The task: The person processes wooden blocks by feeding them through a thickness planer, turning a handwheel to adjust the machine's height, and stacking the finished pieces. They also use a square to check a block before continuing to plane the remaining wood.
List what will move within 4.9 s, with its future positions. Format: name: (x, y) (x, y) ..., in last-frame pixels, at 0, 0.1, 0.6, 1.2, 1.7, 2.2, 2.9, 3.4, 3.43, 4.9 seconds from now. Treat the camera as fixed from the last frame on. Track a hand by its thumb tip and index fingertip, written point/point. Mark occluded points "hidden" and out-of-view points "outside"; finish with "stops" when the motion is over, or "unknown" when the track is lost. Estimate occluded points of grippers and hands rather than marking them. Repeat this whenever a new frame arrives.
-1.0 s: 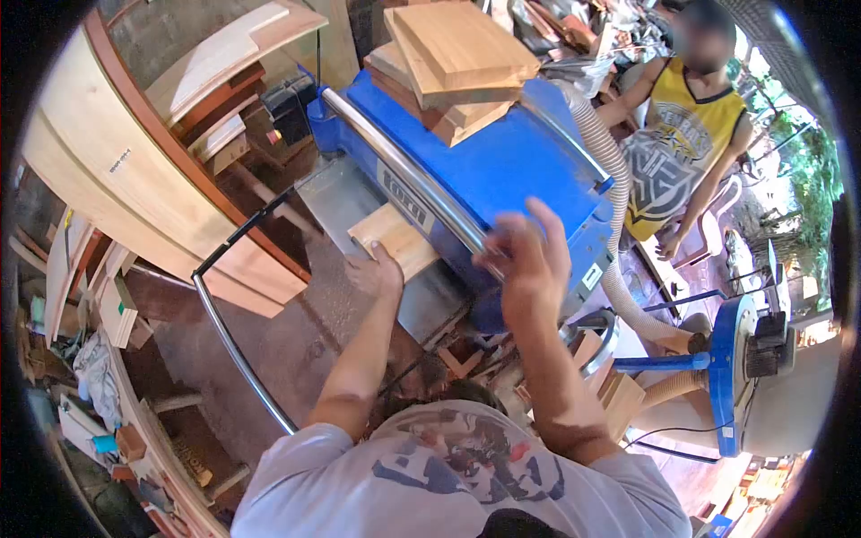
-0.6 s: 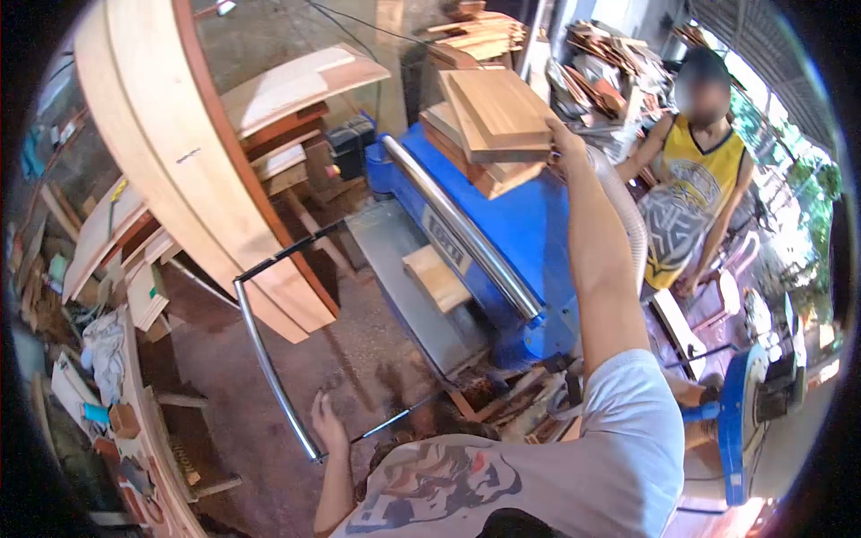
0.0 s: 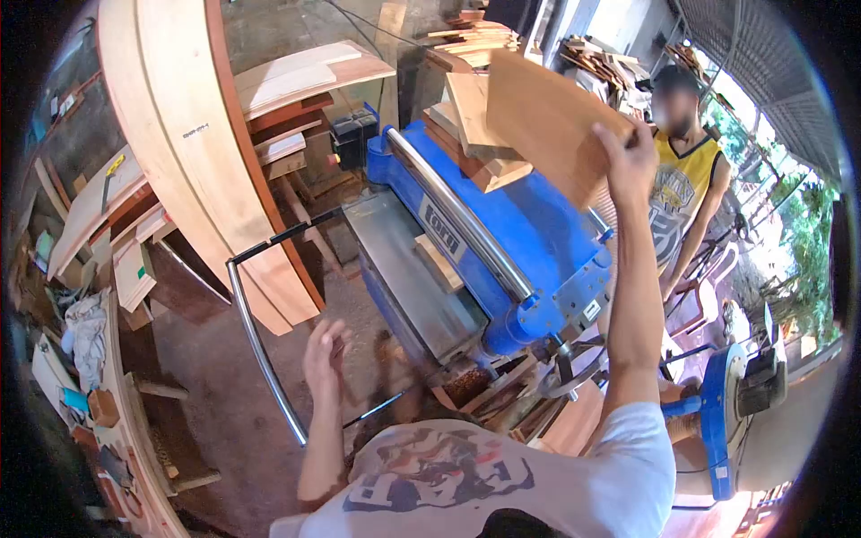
orange-brown striped wooden block: (554, 124) (509, 148) (333, 330) (380, 301) (417, 271) (433, 253) (444, 264) stops
light wooden block with knot: (472, 110) (472, 110) (472, 110) (472, 110) (472, 110) (472, 110) (500, 113) (499, 164) (495, 171) (395, 295)
left hand: (324, 333)/(328, 322) (311, 300)/(354, 290) (250, 361)/(272, 323) (355, 317)/(354, 322) (391, 263)/(367, 270) (413, 250)/(382, 249) (364, 335)/(344, 332) (280, 351)/(286, 343) (276, 336)/(284, 327) (349, 304)/(340, 308)
right hand: (598, 129)/(613, 122) (576, 196)/(592, 160) (450, 328)/(445, 294) (455, 302)/(457, 291) (455, 369)/(464, 351) (443, 342)/(447, 322) (482, 135)/(462, 154) (492, 219)/(486, 223) (493, 234)/(488, 237) (454, 371)/(458, 364)

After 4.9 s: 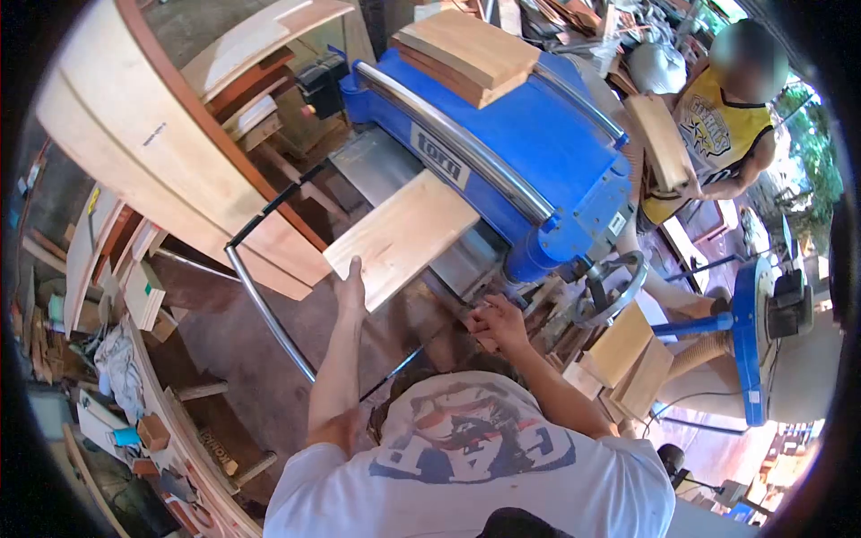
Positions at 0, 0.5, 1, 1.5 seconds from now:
light wooden block with knot: (401, 238) (416, 215) (423, 200) (427, 203)
left hand: (355, 258)/(348, 264) (371, 227)/(358, 230) (391, 211)/(371, 222) (399, 207)/(373, 225)
right hand: (479, 310)/(482, 301) (471, 297)/(478, 275) (477, 175)/(489, 154) (492, 66)/(497, 79)

